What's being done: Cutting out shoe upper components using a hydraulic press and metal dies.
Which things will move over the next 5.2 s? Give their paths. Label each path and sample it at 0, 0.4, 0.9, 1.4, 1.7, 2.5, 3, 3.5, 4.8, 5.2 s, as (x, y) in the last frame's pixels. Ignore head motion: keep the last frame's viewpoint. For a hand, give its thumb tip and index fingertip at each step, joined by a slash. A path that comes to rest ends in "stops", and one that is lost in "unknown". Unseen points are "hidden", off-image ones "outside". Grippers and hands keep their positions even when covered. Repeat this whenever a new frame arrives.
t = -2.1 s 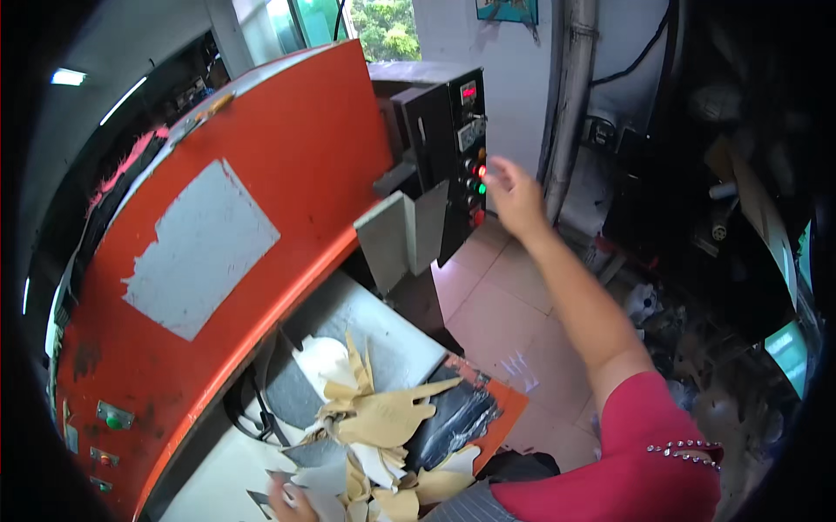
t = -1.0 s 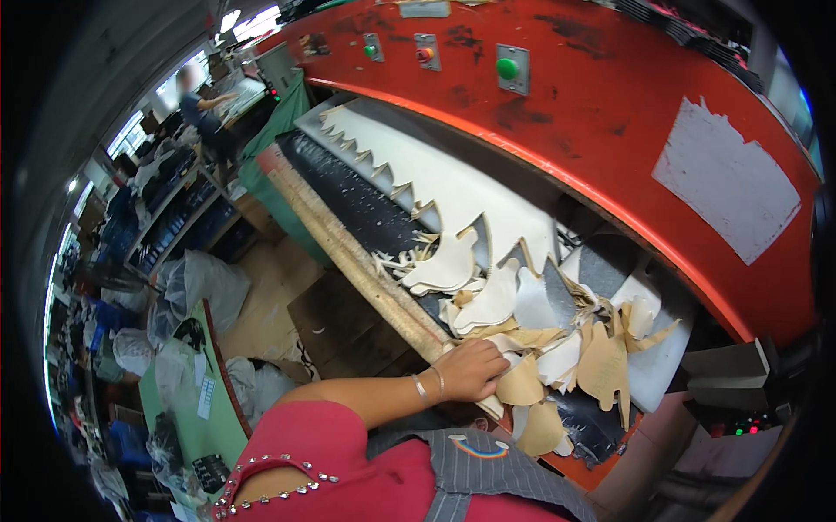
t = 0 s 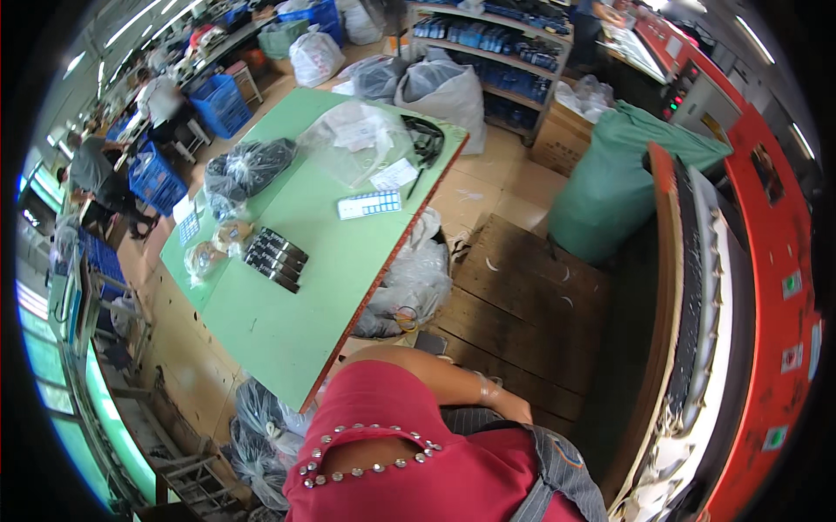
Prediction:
left hand: (527, 437)/(524, 438) (421, 330)/(419, 330) (401, 233)/(395, 217) (405, 234)/(391, 216) (402, 235)/(390, 218) (399, 242)/(389, 222) (400, 254)/(391, 223) (400, 254)/(391, 224) unknown

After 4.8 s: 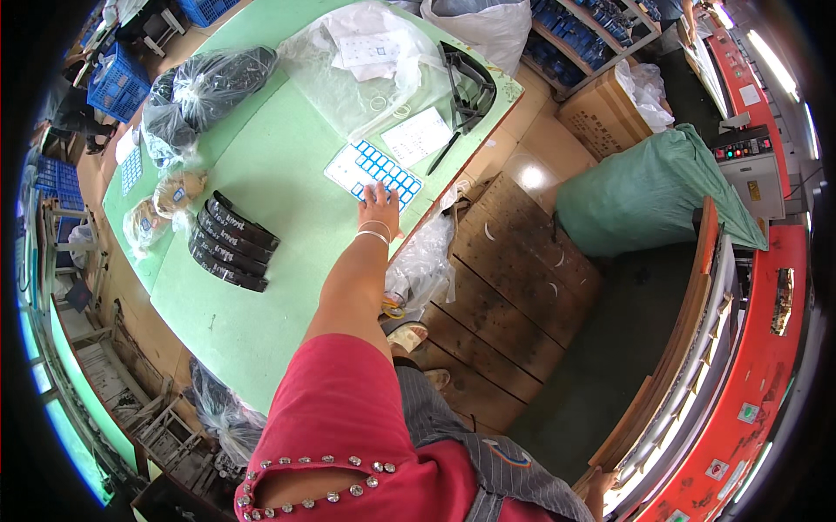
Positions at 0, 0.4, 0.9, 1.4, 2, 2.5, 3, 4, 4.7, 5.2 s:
wood-edged sliding press table: (692, 365) (692, 365) (692, 365) (692, 365) (692, 365) (692, 365) (692, 365) (622, 481) (614, 504) outside
right hand: (598, 470)/(620, 470) (596, 471)/(618, 471) (584, 470)/(603, 471) (586, 466)/(599, 466) outside outside outside (613, 495)/(605, 502) (594, 508)/(588, 507) (591, 521)/outside

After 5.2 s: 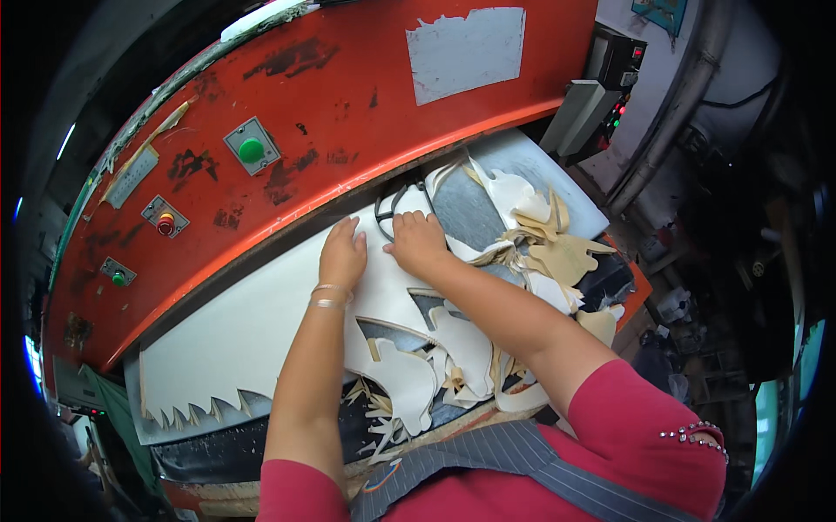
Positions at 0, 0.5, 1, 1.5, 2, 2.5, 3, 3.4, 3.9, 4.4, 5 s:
curved black metal cutting die: (404, 211) (412, 212) (476, 231) (481, 233) (487, 220) (502, 218) (457, 251) (469, 263) (568, 327) (644, 354) (689, 384)
curved white scrap strip: hidden hidden (397, 192) (375, 206) (381, 211) (385, 209) (387, 207) (391, 204) (388, 205) (399, 199) (412, 214)
left hand: (363, 238)/(357, 220) (376, 241)/(367, 223) (377, 238)/(368, 220) (415, 221)/(404, 198) (422, 219)/(412, 210) (424, 221)/(416, 215) (426, 226)/(417, 215) (426, 222)/(418, 210) (416, 213)/(413, 199) (409, 201)/(411, 188) (424, 209)/(414, 212)
right hand: (385, 246)/(397, 229) (398, 246)/(417, 228) (523, 251)/(511, 242) (527, 239)/(509, 240) (518, 261)/(514, 249) (528, 223)/(514, 218) (455, 283)/(482, 258) (424, 223)/(462, 201) (601, 324)/(608, 260) (697, 379)/(705, 305) (741, 387)/(739, 336)

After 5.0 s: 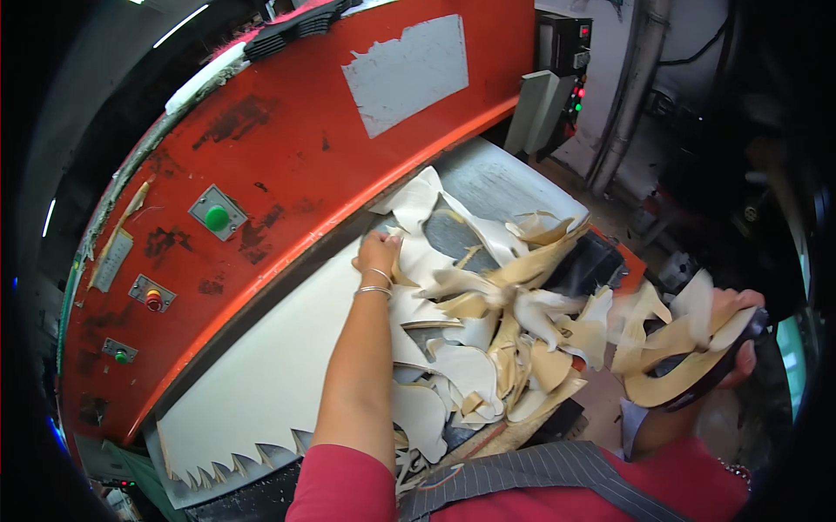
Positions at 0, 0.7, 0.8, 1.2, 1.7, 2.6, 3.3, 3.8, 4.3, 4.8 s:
curved black metal cutting die: (692, 361) (498, 377) (498, 377) (498, 377) (498, 377) (495, 376) (432, 455) (424, 461) (417, 469) (414, 479)
curved white scrap strip: (387, 245) (384, 253) (392, 248) (324, 271) outside (320, 511) stops
left hand: (396, 239)/(388, 244) (384, 240)/(386, 241) (387, 238)/(390, 240) (284, 258)/(282, 251) (196, 520)/(176, 499) (266, 495)/(245, 496) (412, 489)/(435, 440) (416, 495)/(416, 439) (461, 510)/(409, 453) (398, 504)/(423, 458)
right hand: (748, 354)/(736, 302) (408, 277)/(407, 260) (408, 231)/(406, 215) (408, 233)/(404, 215) (424, 236)/(414, 205) (508, 340)/(506, 332) (463, 462)/(446, 435) (440, 457)/(426, 441) (439, 493)/(423, 410) (438, 511)/(402, 439)

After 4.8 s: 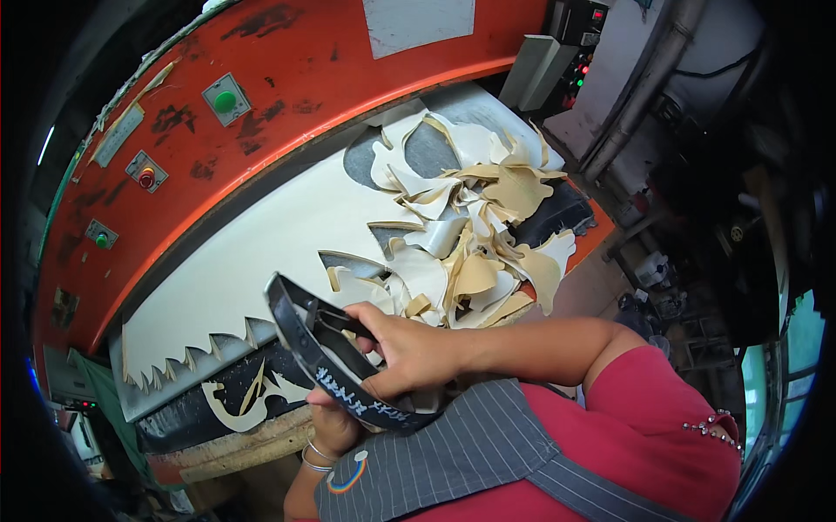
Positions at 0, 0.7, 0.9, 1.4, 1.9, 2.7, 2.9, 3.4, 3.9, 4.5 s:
curved black metal cutting die: (342, 358) (348, 370) (355, 361) (353, 378) (538, 191) (409, 284) (407, 287) (372, 203) (327, 182) (328, 185)
stack of U-shaped white cut pieces: hidden (324, 377) (331, 368) (336, 389) (221, 484) (254, 392) (248, 396) (222, 392) stops
left hand: (320, 386)/(361, 353) (352, 410)/(372, 390) (359, 398)/(374, 369) (383, 416)/(382, 371) (235, 484)/(226, 471) (236, 397)/(231, 401) (225, 413)/(217, 429) (338, 256)/(334, 240) (349, 257)/(345, 242) (306, 198)/(290, 191)
right hand: (360, 404)/(343, 323) (383, 412)/(364, 333) (383, 402)/(363, 330) (401, 414)/(359, 346) (558, 143)/(527, 145) (469, 309)/(458, 255) (461, 307)/(458, 272) (414, 231)/(435, 214) (350, 198)/(372, 188) (369, 232)/(369, 189)

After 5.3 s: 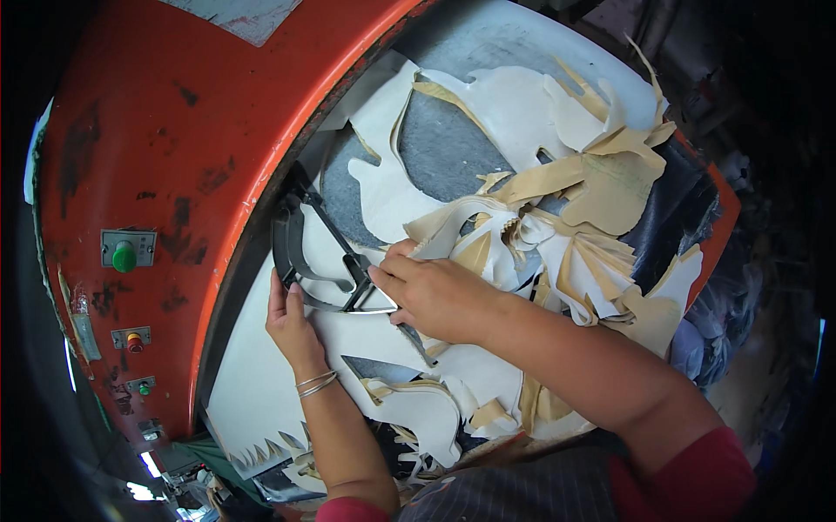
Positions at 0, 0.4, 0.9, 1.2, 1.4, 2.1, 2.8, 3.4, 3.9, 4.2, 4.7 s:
curved black metal cutting die: (327, 248) (317, 260) (315, 263) (313, 265) (308, 286) hidden hidden (341, 367) (352, 347) (364, 322) (397, 331)
wood-edged sliding press table: (425, 313) (425, 313) (425, 313) (425, 313) (425, 313) (425, 313) (422, 394) (410, 421) stops
left hand: (294, 286)/(279, 268) (294, 282)/(279, 266) (298, 278)/(284, 261) (305, 272)/(287, 257) (309, 277)/(292, 269) (149, 442)/(150, 455) (395, 513)/(394, 506) (387, 520)/(387, 507) (326, 359)/(305, 336) (343, 354)/(317, 330) (346, 348)/(318, 325)
right hand: (398, 321)/(378, 275) (400, 313)/(378, 267) (403, 316)/(379, 266) (406, 311)/(381, 260) (401, 306)/(377, 251) (184, 355)/(192, 328) (454, 507)/(441, 484) (451, 509)/(454, 477) (371, 381)/(374, 347) (355, 353)/(371, 317) (384, 323)/(406, 277)

